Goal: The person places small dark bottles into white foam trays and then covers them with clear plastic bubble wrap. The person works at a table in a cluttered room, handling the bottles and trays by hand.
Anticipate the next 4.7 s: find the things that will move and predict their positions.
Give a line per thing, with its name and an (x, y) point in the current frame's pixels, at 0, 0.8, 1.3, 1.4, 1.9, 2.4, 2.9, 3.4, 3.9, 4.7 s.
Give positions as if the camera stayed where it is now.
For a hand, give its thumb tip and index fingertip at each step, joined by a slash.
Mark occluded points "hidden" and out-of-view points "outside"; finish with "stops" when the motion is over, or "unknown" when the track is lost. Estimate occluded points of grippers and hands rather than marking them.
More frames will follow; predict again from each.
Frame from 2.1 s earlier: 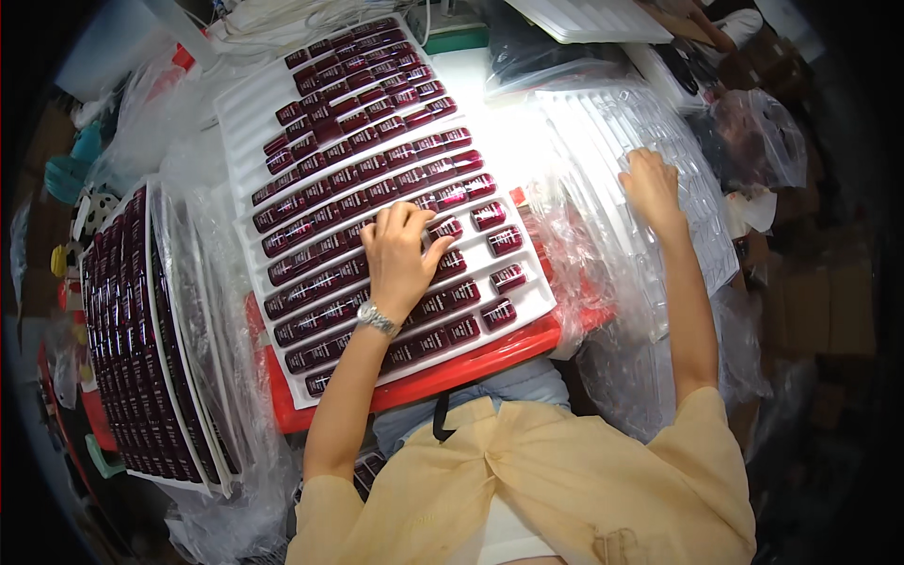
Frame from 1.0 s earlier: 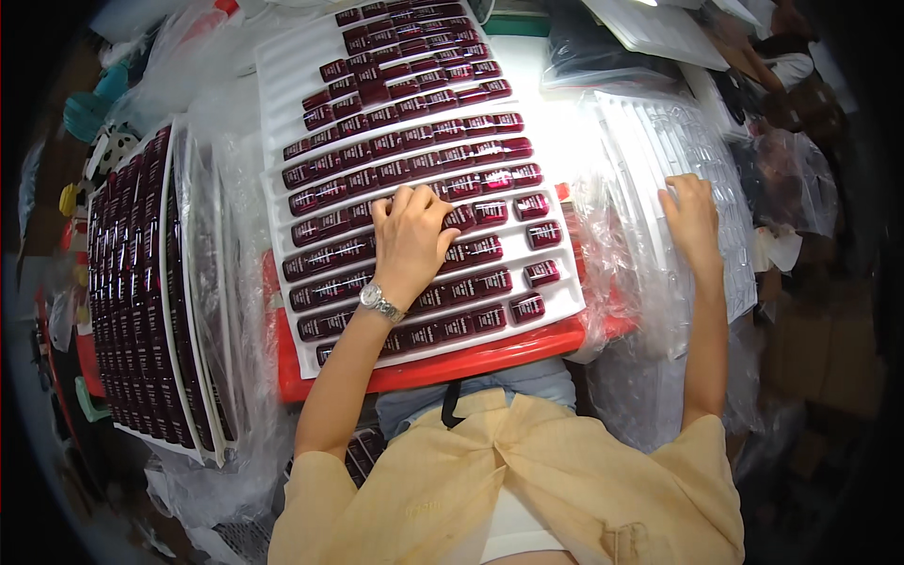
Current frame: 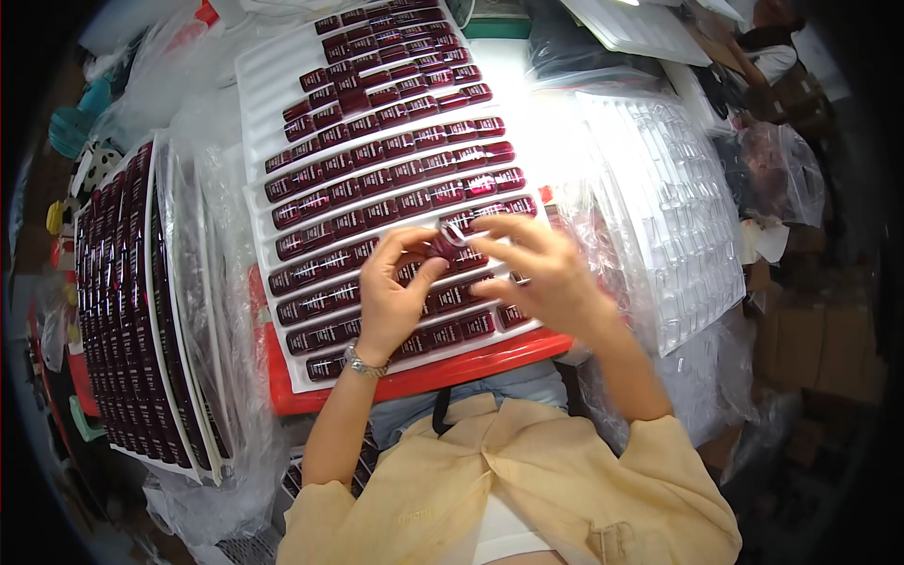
dark red bottle: (449, 243) (426, 233) stops
dark red bottle: hidden (504, 251) (491, 256) (481, 257) (505, 244) stops
dark red bottle: hidden hidden hidden hidden hidden (444, 264) (458, 271) (454, 263) (469, 255) (469, 255)
clear plastic cap: hidden hidden (506, 232) (521, 244) hidden hidden hidden hidden hidden hidden
left hand: (448, 263)/(437, 234) (502, 271)/(491, 250) (490, 277)/(484, 243) (479, 275)/(472, 243) (504, 259)/(500, 232) (450, 274)/(446, 254) (466, 285)/(450, 260) (460, 275)/(449, 252) (492, 303)/(485, 278) (500, 294)/(496, 270)
right hand: (483, 268)/(486, 240) (518, 255)/(519, 235) (524, 232)/(522, 231) (533, 237)/(533, 244) (668, 190)/(673, 176) (560, 207)/(553, 221) (475, 270)/(481, 254) (517, 233)/(518, 214) (558, 239)/(560, 215) (649, 261)/(657, 247)

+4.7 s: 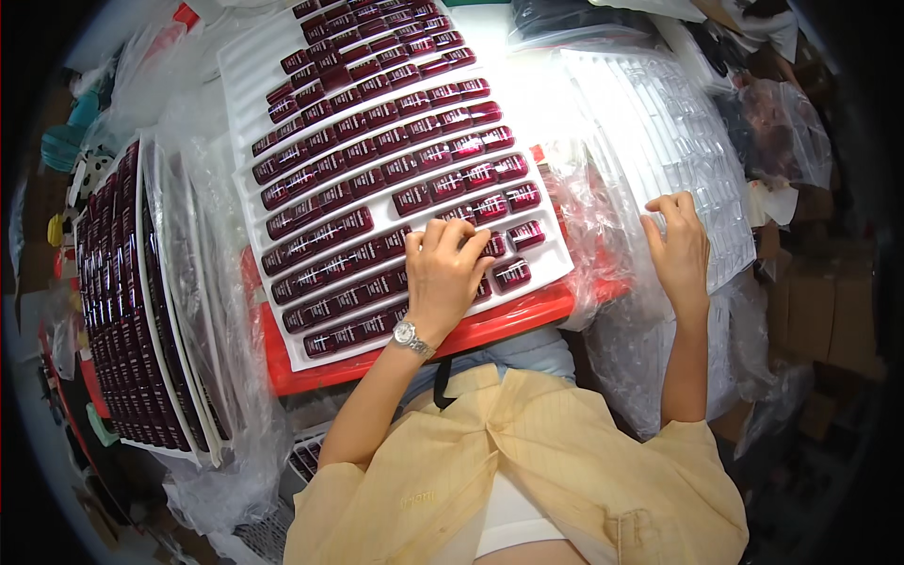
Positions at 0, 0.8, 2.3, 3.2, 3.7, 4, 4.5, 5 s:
dark red bottle: (489, 247) (455, 275) hidden hidden (507, 239) stops
dark red bottle: hidden hidden (409, 253) (422, 233) stops
dark red bottle: hidden hidden hidden (446, 302) (475, 252) stops
dark red bottle: hidden hidden hidden hidden hidden (369, 255) (379, 272) (380, 255)
clear plastic cap: hidden hidden hidden hidden hidden (692, 201) (409, 250) hidden
left hand: (493, 258)/(487, 234) (457, 284)/(442, 259) (434, 267)/(408, 244) (439, 321)/(444, 288) (445, 283)/(436, 256) (403, 269)/(385, 239) (398, 282)/(376, 253) (400, 270)/(389, 246)
right hand: (650, 217)/(658, 203) (463, 252)/(465, 229) (421, 254)/(423, 227) (465, 303)/(451, 307) (677, 201)/(694, 189) (685, 201)/(697, 192) (391, 257)/(391, 251) (407, 214)/(423, 203)

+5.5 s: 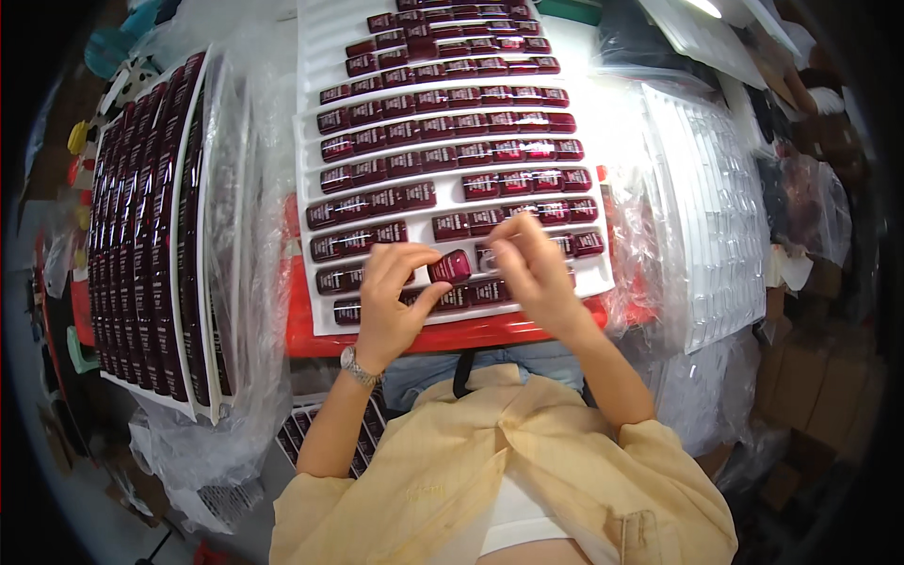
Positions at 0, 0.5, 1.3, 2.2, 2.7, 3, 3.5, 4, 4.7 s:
dark red bottle: (420, 195) (420, 195) (479, 218) (396, 204) (443, 192) stops
dark red bottle: hidden hidden hidden hidden hidden hidden hidden (379, 218) (368, 191)
left hand: (441, 289)/(434, 260) (455, 278)/(452, 259) (484, 235)/(468, 203) (410, 219)/(404, 187) (417, 208)/(408, 183) (415, 209)/(408, 183) (397, 229)/(390, 194) (394, 239)/(387, 208) (353, 220)/(344, 189)
right hand: (494, 244)/(496, 241) (707, 214)/(729, 217) (552, 182)/(552, 161) (510, 171)/(507, 159) (689, 139)/(695, 120) (690, 128)/(685, 115) (573, 158)/(560, 136) (636, 203)/(627, 172) (718, 151)/(726, 144)

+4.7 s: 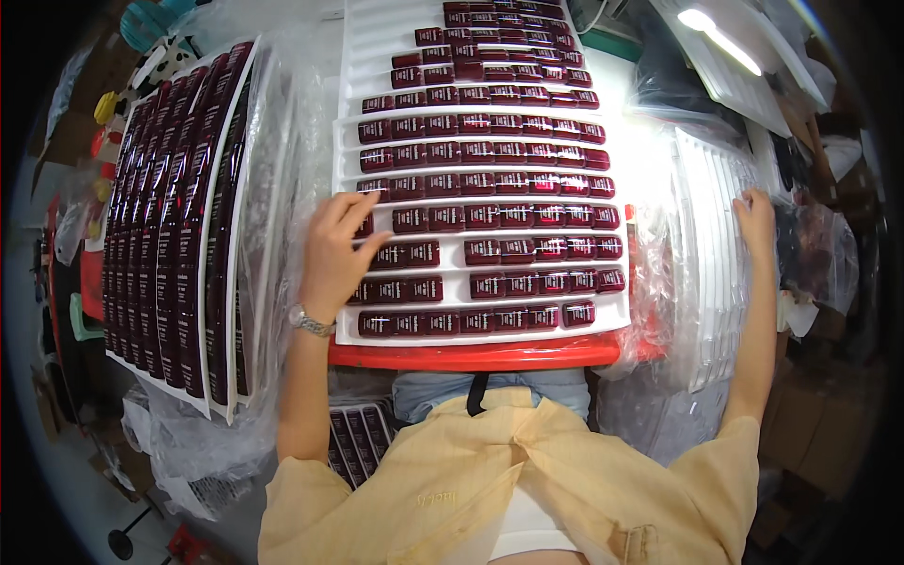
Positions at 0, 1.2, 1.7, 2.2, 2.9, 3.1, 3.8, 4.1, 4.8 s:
dark red bottle: (360, 225) hidden hidden (378, 213) (378, 213) (378, 213) (378, 213) (378, 213) hidden
dark red bottle: (422, 254) (423, 253) (470, 250) (390, 257) (441, 219) (441, 219) (441, 219) (441, 219) hidden
dark red bottle: hidden hidden hidden hidden (445, 253) (447, 261) (453, 297) (409, 254) hidden
dark red bottle: hidden hidden hidden hidden hidden hidden (361, 257) (380, 259) (424, 263)
left hand: (386, 233)/(381, 201) (428, 268)/(422, 238) (462, 268)/(452, 239) (396, 273)/(377, 248) (441, 271)/(441, 244) (421, 272)/(422, 237) (443, 318)/(435, 285) (401, 267)/(402, 242) (427, 275)/(418, 244)
right hand: (738, 196)/(747, 189) (502, 219)/(489, 206) (497, 236)/(497, 226) (455, 309)/(454, 296) (722, 181)/(730, 169) (716, 209)/(719, 193) (468, 337)/(474, 264) (739, 248)/(751, 236) (531, 232)/(518, 219)

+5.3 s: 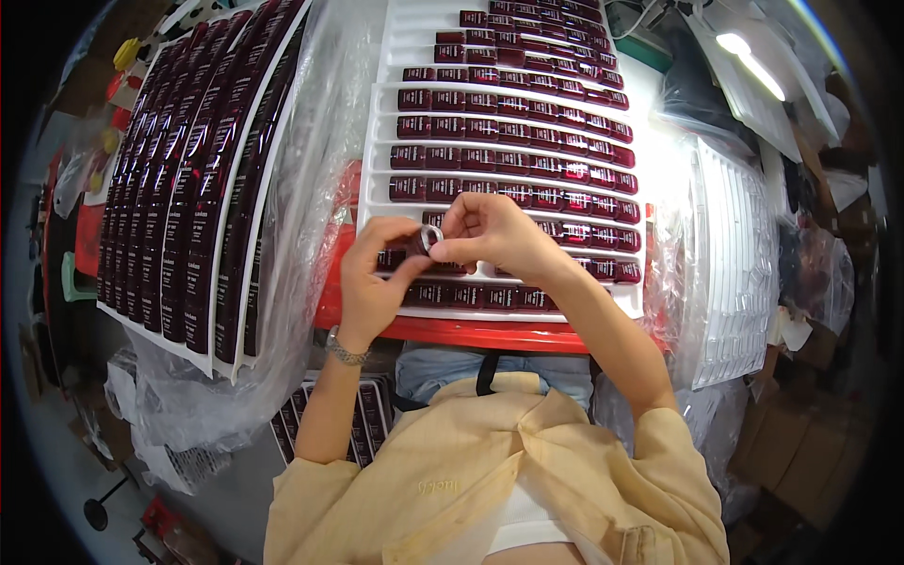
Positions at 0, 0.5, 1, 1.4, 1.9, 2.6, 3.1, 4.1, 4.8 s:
dark red bottle: hidden (452, 261) (460, 263) (474, 261) (474, 261) (474, 261) hidden hidden hidden
dark red bottle: hidden hidden hidden (396, 257) (462, 296) (433, 259) (433, 259) (433, 259) hidden
dark red bottle: hidden hidden hidden hidden (398, 256) (385, 255) (523, 292) (406, 257) (406, 257)
dark red bottle: hidden hidden hidden hidden hidden hidden hidden (563, 298) (581, 305)
left hand: (424, 257)/(412, 226) (445, 268)/(444, 238) (464, 279)/(461, 251) (426, 274)/(425, 246) (494, 313)/(490, 269) (372, 270)/(368, 244) (515, 305)/(510, 268) (538, 311)/(544, 284) (566, 317)/(576, 295)
right hand: (443, 251)/(450, 239) (533, 229)/(536, 238) (609, 291)/(646, 229) (744, 295)/(750, 297) (518, 293)/(535, 264) (740, 284)/(746, 272) (642, 232)/(647, 234) (759, 269)/(764, 260) (708, 337)/(725, 321)

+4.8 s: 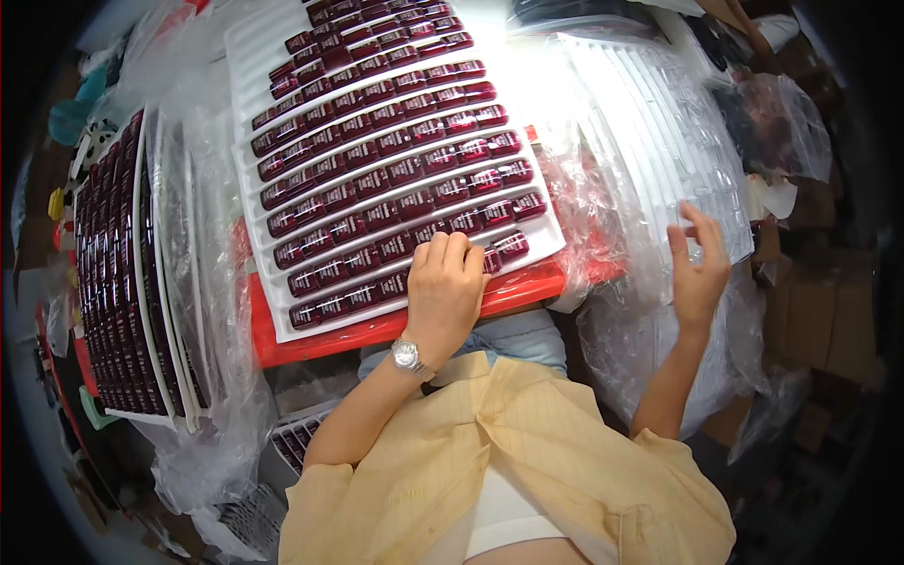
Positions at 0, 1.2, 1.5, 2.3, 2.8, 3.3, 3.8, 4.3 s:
dark red bottle: (487, 260) (454, 277) (456, 270) hidden hidden hidden hidden hidden
dark red bottle: hidden hidden hidden (431, 302) (437, 269) hidden hidden hidden
dark red bottle: hidden hidden hidden (357, 296) (377, 292) (398, 289) hidden hidden
dark red bottle: hidden hidden hidden (328, 308) (328, 308) (328, 308) (328, 308) (386, 315)
clear plastic cap: hidden hidden hidden hidden (682, 229) (423, 269) hidden hidden
left hand: (479, 278)/(476, 252) (462, 296)/(452, 259) (468, 287)/(459, 258) (461, 311)/(436, 276) (414, 295)/(397, 258) (410, 296)/(390, 271) (430, 295)/(412, 268) (391, 326)/(371, 301)
right hand: (657, 239)/(672, 214) (476, 246)/(481, 233) (479, 211)/(482, 206) (437, 280)/(439, 247) (681, 229)/(683, 199) (431, 249)/(412, 231) (521, 195)/(502, 223) (377, 292)/(404, 290)

